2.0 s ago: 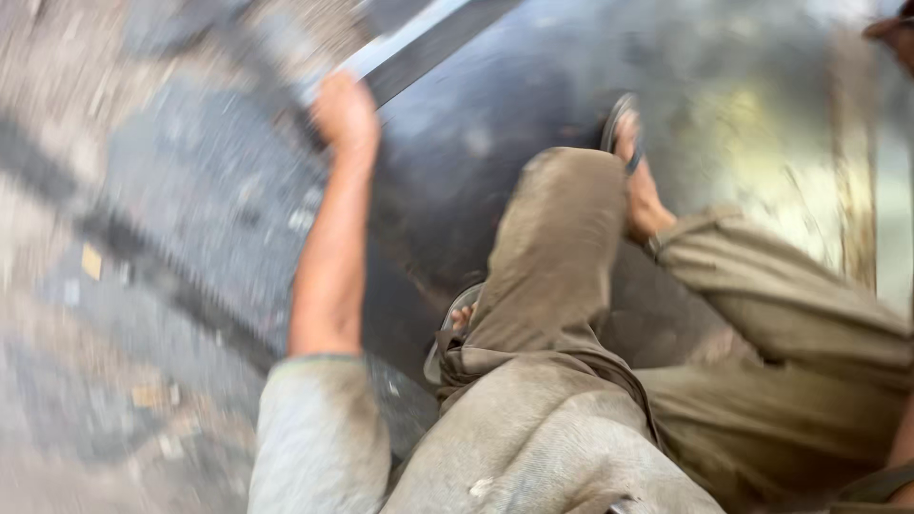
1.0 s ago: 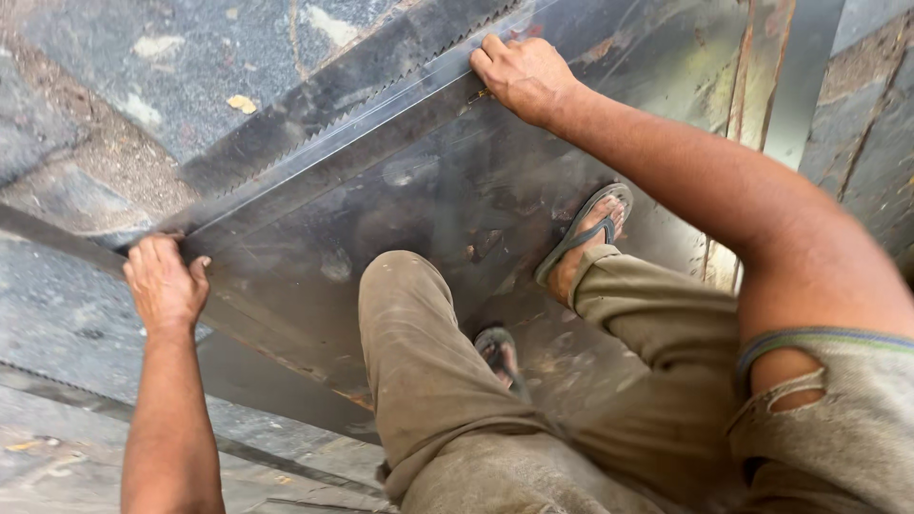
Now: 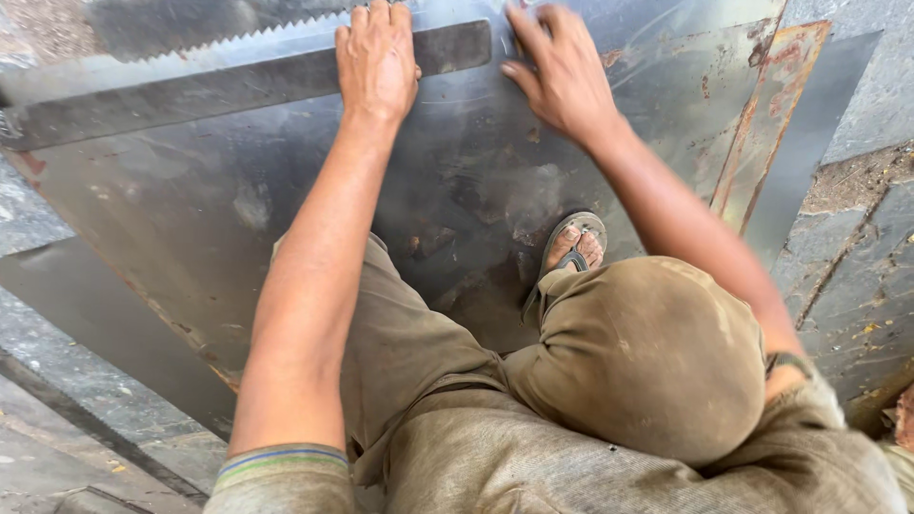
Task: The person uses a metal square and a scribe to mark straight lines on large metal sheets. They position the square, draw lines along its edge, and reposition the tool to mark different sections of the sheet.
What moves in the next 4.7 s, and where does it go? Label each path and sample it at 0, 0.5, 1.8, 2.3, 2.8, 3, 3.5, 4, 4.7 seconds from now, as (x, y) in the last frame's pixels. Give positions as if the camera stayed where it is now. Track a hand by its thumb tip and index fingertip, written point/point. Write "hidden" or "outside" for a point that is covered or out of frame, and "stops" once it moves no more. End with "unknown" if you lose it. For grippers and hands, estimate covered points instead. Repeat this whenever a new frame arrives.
L-shaped metal square: (257, 86) (262, 85) (252, 84) (246, 93) (590, 40) (695, 29) (697, 25) (696, 25) (637, 18)
small yellow and metal scribe: hidden (496, 78) (491, 73) (455, 47) (666, 26) (747, 17) (773, 7) outside (911, 176)
left hand: (408, 55)/(398, 19) (408, 60)/(398, 16) (404, 56)/(396, 14) (400, 61)/(395, 37) (451, 51)/(447, 41) (582, 34)/(580, 29) (554, 47)/(558, 9) (552, 47)/(556, 9) (544, 1)/(537, 5)
right hand: (509, 75)/(511, 25) (502, 89)/(505, 68) (501, 88)/(502, 74) (472, 52)/(482, 27) unknown

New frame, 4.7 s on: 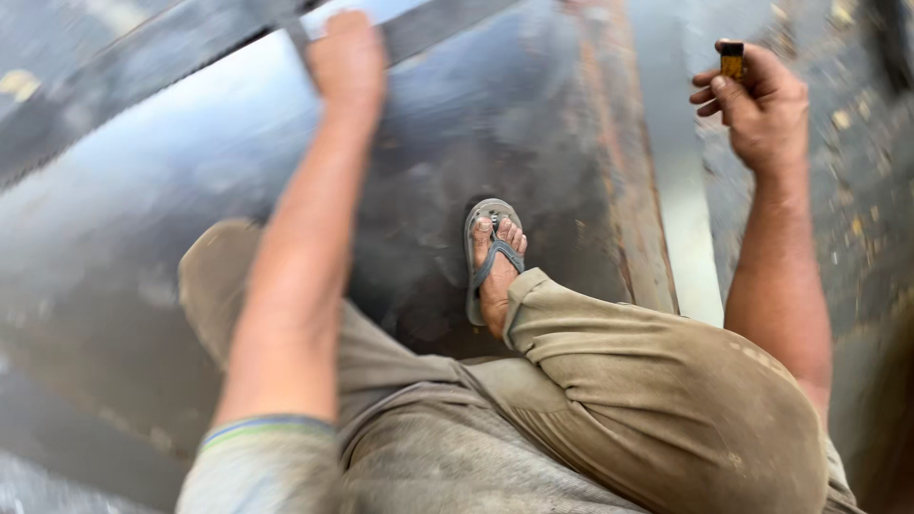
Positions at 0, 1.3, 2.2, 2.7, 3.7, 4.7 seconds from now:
L-shaped metal square: (450, 17) (501, 7) (488, 13) (480, 11) (512, 3) (564, 138)
small yellow and metal scribe: (731, 60) (580, 19) outside outside hidden (596, 215)
left hand: (361, 30)/(359, 36) (374, 81)/(358, 43) (372, 81)/(355, 45) (372, 78)/(356, 42) (372, 80)/(355, 42) (538, 44)/(548, 32)
right hand: (721, 82)/(715, 57) (582, 34)/(588, 11) (560, 10)/outside (569, 2)/outside (569, 75)/(564, 65) (573, 217)/(601, 213)

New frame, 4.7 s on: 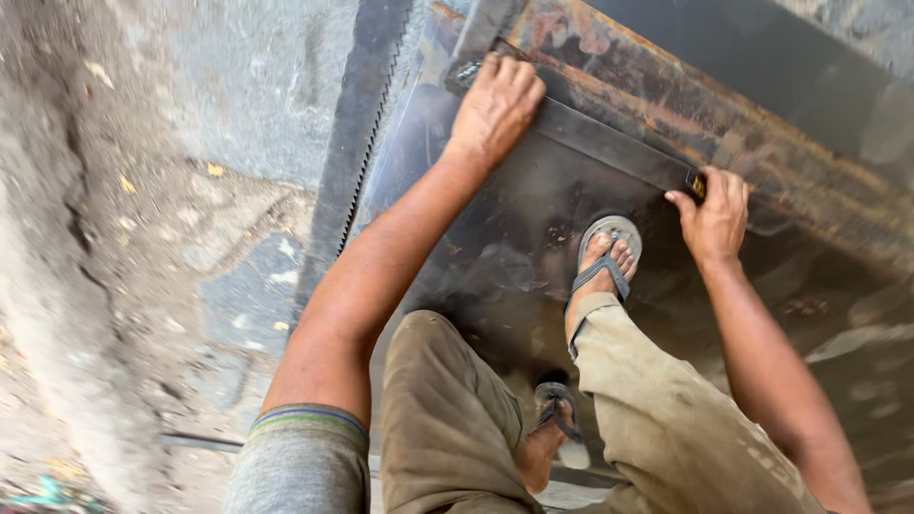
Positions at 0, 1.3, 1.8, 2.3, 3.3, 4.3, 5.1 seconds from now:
L-shaped metal square: (607, 146) (586, 141) (588, 140) (611, 151) (621, 151) hidden (814, 262)
small yellow and metal scribe: (695, 183) (677, 179) (666, 175) (688, 203) (730, 258) hidden (871, 283)
left hand: (524, 100)/(529, 77) (502, 92)/(512, 57) (507, 90)/(510, 67) (562, 125)/(573, 92) (601, 157)/(629, 118) unknown
right hand: (667, 198)/(702, 178) (654, 205)/(686, 181) (649, 196)/(685, 180) (654, 193)/(678, 173) (723, 267)/(736, 260) (688, 269)/(692, 263) (838, 300)/(875, 293)

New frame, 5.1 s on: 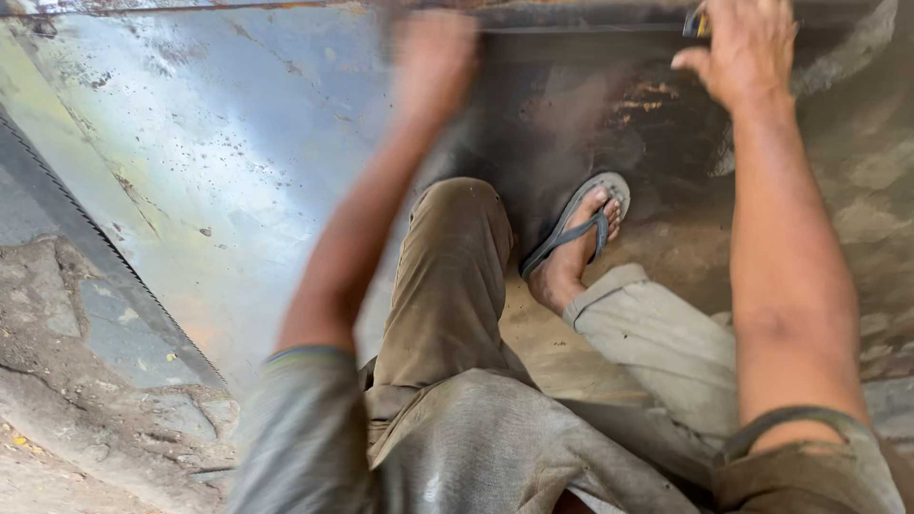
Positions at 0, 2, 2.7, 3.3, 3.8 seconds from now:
L-shaped metal square: (593, 40) (656, 65) (660, 63) (671, 51) (637, 56)
small yellow and metal scribe: (697, 21) hidden (810, 42) (781, 39) hidden
left hand: (461, 51)/(457, 31) (526, 61)/(531, 53) (499, 82)/(496, 53) (636, 80)/(649, 34) (689, 67)/(702, 24)
right hand: (677, 69)/(707, 32) (744, 54)/(760, 29) (747, 55)/(757, 19) (728, 36)/(738, 19) (839, 87)/(874, 53)

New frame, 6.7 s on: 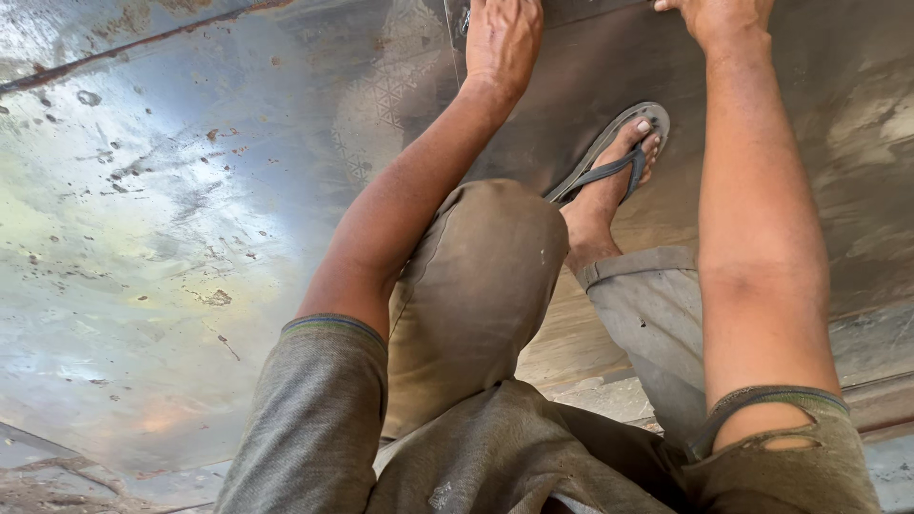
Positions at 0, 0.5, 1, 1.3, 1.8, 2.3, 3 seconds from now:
L-shaped metal square: (586, 9) outside outside outside outside outside outside
left hand: (512, 19)/(517, 4) outside (505, 50)/(497, 7) (500, 53)/(489, 13) outside outside outside

